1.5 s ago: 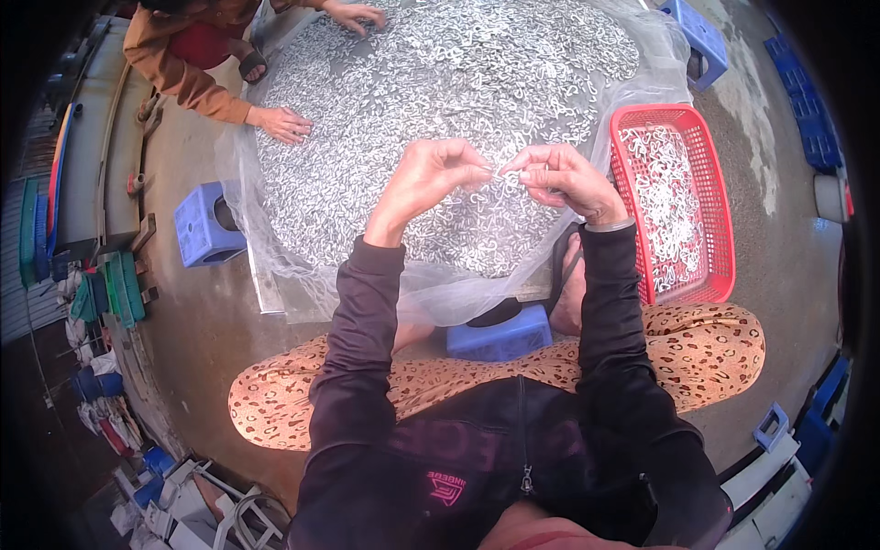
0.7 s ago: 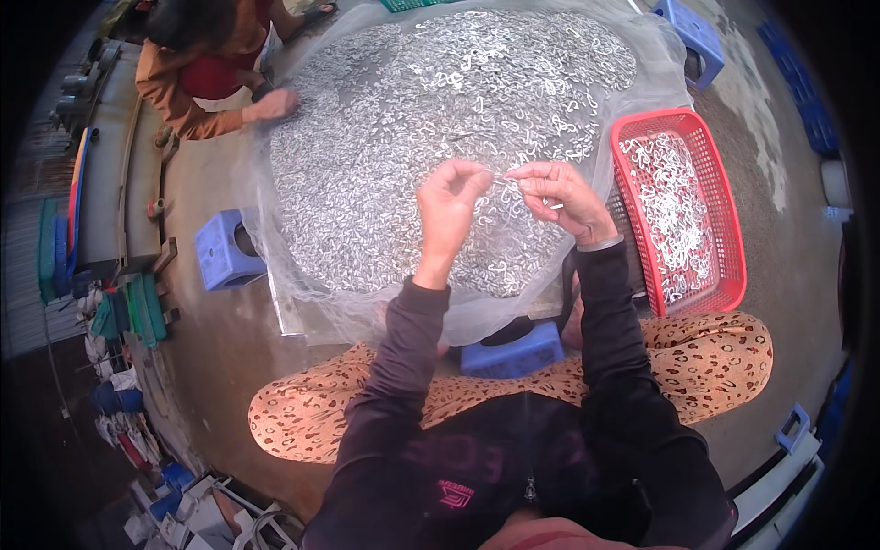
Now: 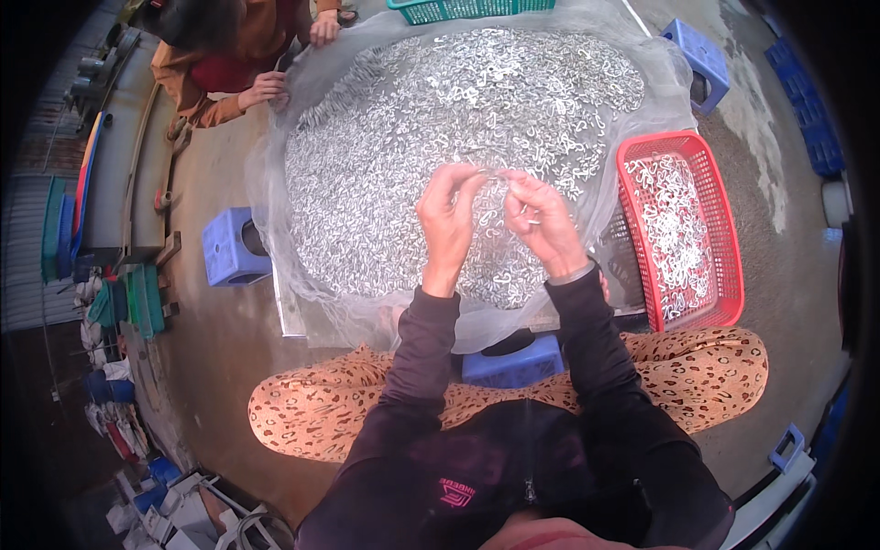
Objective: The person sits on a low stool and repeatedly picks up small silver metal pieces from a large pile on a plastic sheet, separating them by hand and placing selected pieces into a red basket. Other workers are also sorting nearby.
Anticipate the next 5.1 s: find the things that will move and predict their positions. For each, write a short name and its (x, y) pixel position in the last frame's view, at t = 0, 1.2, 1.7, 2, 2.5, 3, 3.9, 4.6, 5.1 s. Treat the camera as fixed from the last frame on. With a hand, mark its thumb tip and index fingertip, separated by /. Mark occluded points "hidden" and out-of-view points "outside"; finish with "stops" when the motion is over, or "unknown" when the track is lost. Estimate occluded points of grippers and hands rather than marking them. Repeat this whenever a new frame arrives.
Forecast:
bunch of small silver pieces: (520, 203) (516, 197) (542, 213) (499, 216) (512, 212) (510, 223) (523, 208) (512, 199) (520, 194)
left hand: (480, 178)/(476, 173) (491, 203)/(492, 201) (399, 151)/(407, 152) (468, 181)/(466, 180) (482, 199)/(480, 195) (480, 190)/(479, 192) (487, 191)/(485, 185) (500, 202)/(498, 201) (501, 196)/(501, 191)
right hand: (516, 185)/(497, 176) (522, 201)/(521, 200) (529, 201)/(527, 216) (506, 184)/(477, 187) (507, 196)/(505, 205) (500, 211)/(501, 221) (515, 187)/(517, 196) (517, 194)/(521, 205) (521, 195)/(529, 196)

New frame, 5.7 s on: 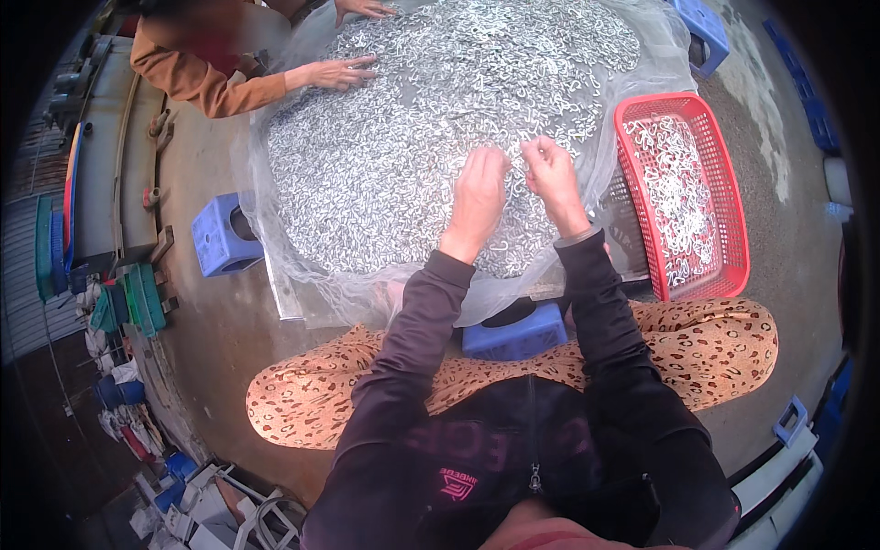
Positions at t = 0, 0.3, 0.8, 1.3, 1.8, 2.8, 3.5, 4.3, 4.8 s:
bunch of small silver pieces: (520, 157) (516, 162) (527, 164) (523, 170) (520, 178) (511, 166) (524, 159) (522, 166) (520, 159)
left hand: (506, 166)/(506, 161) (501, 160)/(493, 152) (484, 158)/(491, 152) (481, 174)/(491, 163) (492, 162)/(489, 163) (484, 167)/(483, 159) (489, 170)/(484, 170) (506, 172)/(498, 168) (488, 154)/(479, 160)
right hand: (523, 142)/(521, 157) (519, 147)/(522, 159) (531, 142)/(525, 152) (532, 156)/(527, 156) (525, 153)/(511, 163) (514, 157)/(510, 152) (517, 150)/(516, 145) (525, 144)/(519, 143) (520, 138)/(518, 137)

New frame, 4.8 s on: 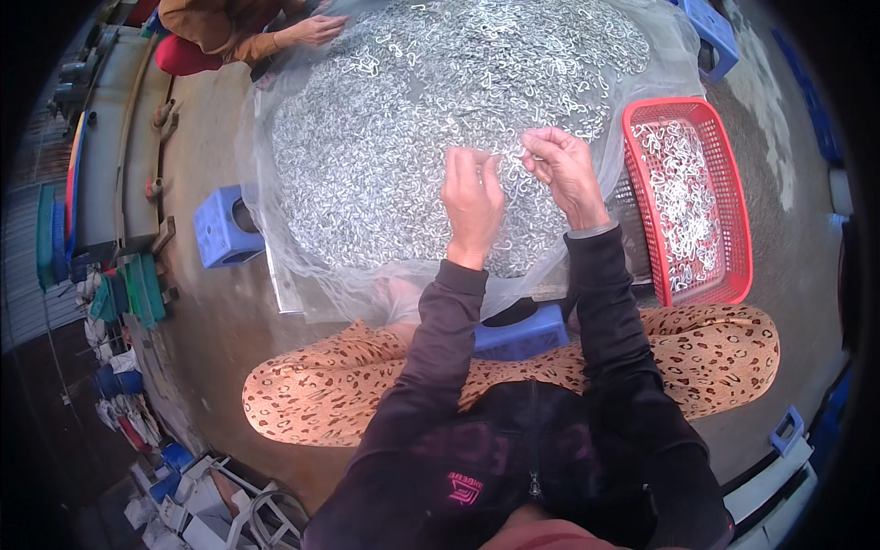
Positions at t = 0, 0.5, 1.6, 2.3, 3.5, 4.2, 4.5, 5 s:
bunch of small silver pieces: (525, 158) (547, 141) (507, 127) (583, 142) (509, 192) (520, 181) (541, 182) (524, 177)
bunch of curled silver pieces: hidden hidden hidden (413, 157) (435, 182) (457, 179) (449, 189) (443, 187)
left hand: (493, 152)/(484, 157) (502, 151)/(502, 150) (487, 126)/(484, 124) (403, 142)/(411, 134) (439, 183)/(445, 166) (473, 180)/(468, 176) (451, 172)/(459, 166) (463, 221)/(457, 214)
right hand: (526, 136)/(524, 136) (531, 134)/(528, 129) (529, 123)/(503, 111) (580, 130)/(571, 120) (502, 197)/(508, 196) (523, 168)/(511, 167) (544, 157)/(529, 168) (482, 186)/(485, 176)

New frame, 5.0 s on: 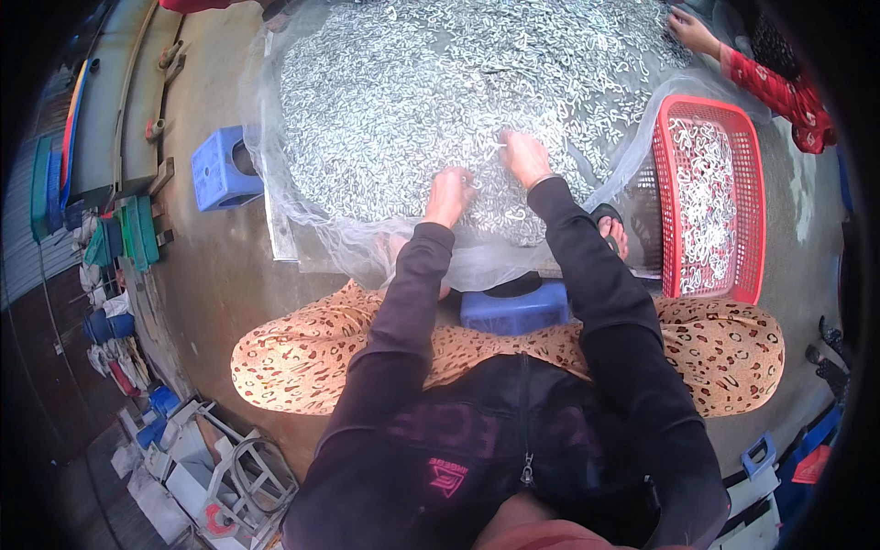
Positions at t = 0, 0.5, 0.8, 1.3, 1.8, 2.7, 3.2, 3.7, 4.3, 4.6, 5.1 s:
bunch of small silver pieces: (545, 150) (528, 143) (560, 154) (578, 152) (534, 162) (529, 148) (524, 156) (594, 127) (552, 162) (550, 139) (567, 151)
bunch of curled silver pieces: (460, 147) (454, 145) (486, 141) (479, 137) (485, 149) (499, 140) (499, 148) (435, 131) (492, 149) (454, 133) (479, 146)
left hand: (474, 183)/(469, 176) (450, 120)/(454, 140) (507, 146)/(503, 147) (500, 147)/(495, 153) (504, 154)/(503, 134) (509, 137)/(505, 109) (503, 144)/(509, 104) (431, 119)/(444, 111) (502, 151)/(490, 148) (462, 114)/(466, 109) (532, 217)/(518, 204)
right hand: (499, 151)/(503, 141) (530, 149)/(531, 136) (557, 139)/(551, 140) (574, 136)/(568, 144) (529, 140)/(516, 147) (525, 139)/(516, 136) (524, 138)/(519, 132) (608, 116)/(595, 109) (540, 165)/(555, 164) (535, 142)/(538, 148) (554, 152)/(551, 152)

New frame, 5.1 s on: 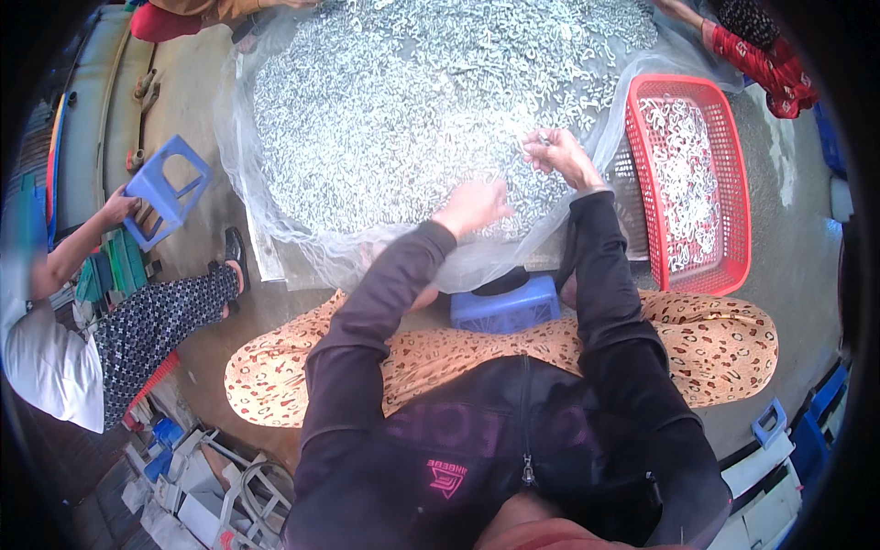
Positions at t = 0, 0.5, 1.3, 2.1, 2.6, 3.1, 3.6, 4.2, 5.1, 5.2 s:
bunch of small silver pieces: (538, 142) (530, 141) (535, 123) (552, 107) (529, 110) (535, 111) (541, 107) (534, 103) (629, 130) (638, 134)
bunch of curled silver pieces: (449, 146) (474, 156) hidden hidden hidden hidden hidden hidden hidden hidden
left hand: (509, 211)/(495, 200) (474, 130)/(484, 137) (503, 136)/(495, 119) (504, 136)/(494, 130) (518, 135)/(507, 132) (515, 142)/(506, 140) (513, 135)/(503, 132) (481, 112)/(478, 116) (480, 172)/(471, 166) (476, 163)/(462, 157)
right hand: (525, 144)/(521, 144) (525, 137)/(524, 147) (529, 136)/(519, 121) (534, 107)/(532, 111) (523, 96)/(518, 92) (531, 101)/(532, 96) (525, 96)/(517, 95) (529, 93)/(520, 96) (504, 236)/(505, 234) (504, 224)/(505, 221)

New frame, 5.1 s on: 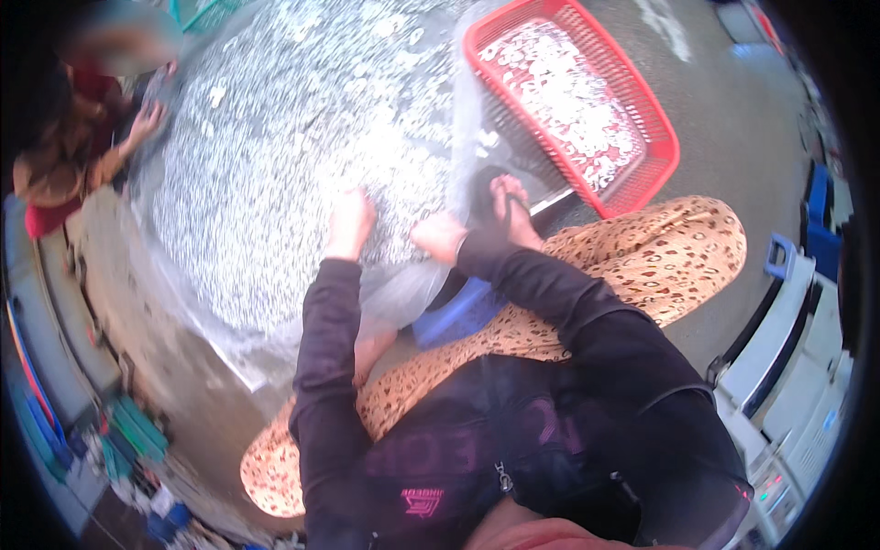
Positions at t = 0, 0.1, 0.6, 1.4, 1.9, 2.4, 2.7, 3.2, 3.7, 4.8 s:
bunch of small silver pieces: (477, 85) (489, 83) (540, 74) hidden hidden hidden hidden hidden hidden hidden
few small silver pieces: hidden hidden hidden (340, 166) (324, 180) (326, 175) (307, 193) (317, 194) hidden (317, 182)
few small silver pieces: hidden hidden hidden (384, 139) (357, 165) (361, 161) (390, 133) (400, 172) (409, 133) (372, 161)
left hand: (373, 200)/(362, 199) (363, 195)/(349, 196) (463, 83)/(444, 60) (341, 195)/(341, 181) (335, 180)/(327, 164) (318, 176)/(315, 167) (300, 181)/(301, 169) (322, 186)/(317, 186) (363, 177)/(354, 181) (318, 187)/(320, 182)
right hand: (427, 244)/(427, 241) (419, 234)/(419, 231) (529, 68)/(518, 61) (394, 157)/(389, 121) (353, 166)/(357, 168) (357, 151)/(354, 159) (387, 128)/(379, 119) (396, 181)/(391, 166) (407, 128)/(399, 126) (370, 168)/(376, 169)

